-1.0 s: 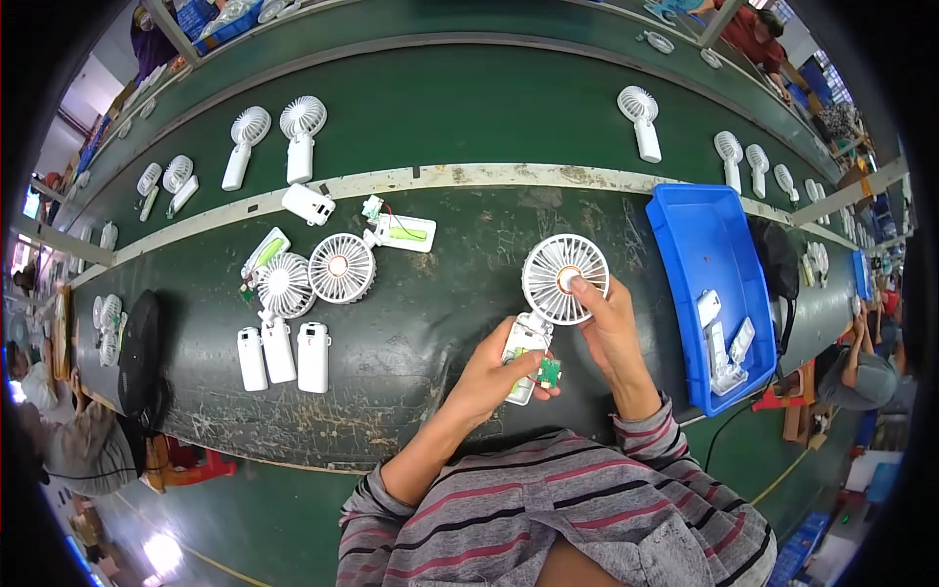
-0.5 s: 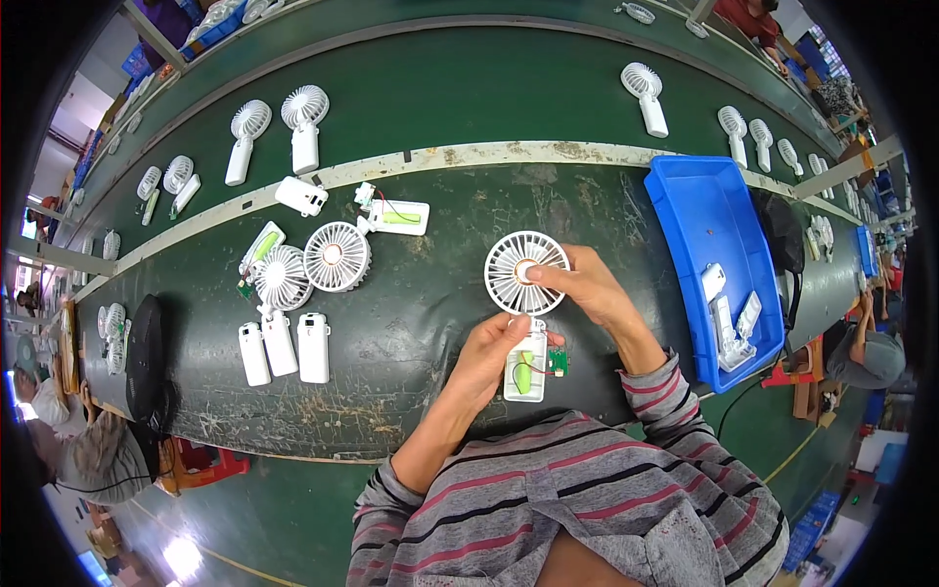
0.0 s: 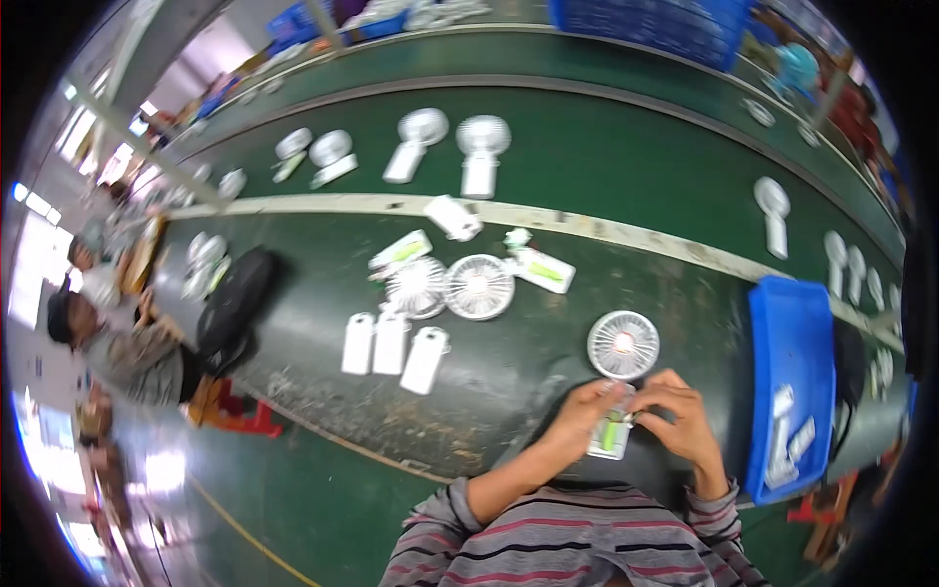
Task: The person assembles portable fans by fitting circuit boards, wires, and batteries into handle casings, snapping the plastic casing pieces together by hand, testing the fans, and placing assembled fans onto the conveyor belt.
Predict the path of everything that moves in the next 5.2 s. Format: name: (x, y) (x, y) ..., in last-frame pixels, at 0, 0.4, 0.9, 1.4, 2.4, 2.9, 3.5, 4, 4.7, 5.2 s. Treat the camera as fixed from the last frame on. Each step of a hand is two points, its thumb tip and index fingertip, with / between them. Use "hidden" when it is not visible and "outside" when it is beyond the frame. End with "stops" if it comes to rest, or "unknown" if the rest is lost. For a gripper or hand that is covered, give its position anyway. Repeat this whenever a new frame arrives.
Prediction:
left hand: (615, 388)/(622, 388) (602, 398)/(614, 397) (614, 395)/(623, 394) (587, 387)/(598, 386) (594, 392)/(603, 394) (606, 388)/(619, 394) (607, 391)/(616, 393) (616, 411)/(628, 401) (602, 396)/(621, 396) (618, 414)/(629, 403)
right hand: (639, 412)/(633, 399) (626, 411)/(617, 386) (631, 394)/(637, 387) (616, 417)/(618, 411) (630, 414)/(629, 407) (636, 406)/(635, 401) (633, 418)/(629, 409) (627, 415)/(629, 411) (631, 419)/(630, 411) (639, 419)/(635, 410)

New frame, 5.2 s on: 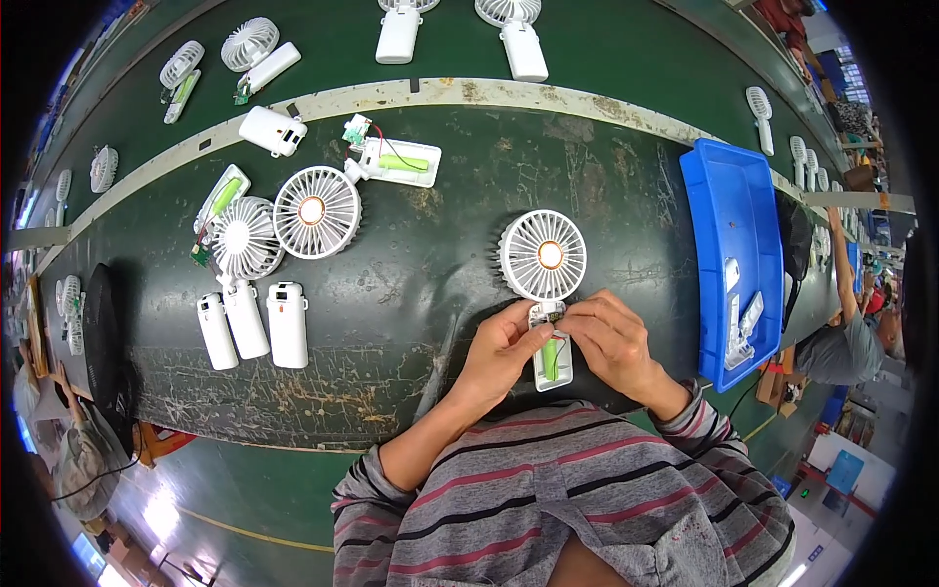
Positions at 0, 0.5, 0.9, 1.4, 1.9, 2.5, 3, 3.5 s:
white handheld fan with open handle and green battery: (546, 293) (549, 298) (552, 300) (550, 300) (548, 302) (535, 298) (528, 303) (538, 287)
left hand: (549, 327)/(559, 309) (550, 348)/(559, 308) (551, 348)/(561, 312) (558, 339)/(561, 316) (555, 339)/(559, 319) (544, 333)/(548, 314) (537, 312)/(548, 318) (554, 299)/(559, 293)
right hand: (575, 329)/(570, 322) (580, 334)/(579, 332) (583, 339)/(575, 330) (577, 334)/(575, 322) (568, 334)/(574, 330) (556, 331)/(562, 322) (534, 328)/(547, 327) (689, 37)/(685, 44)

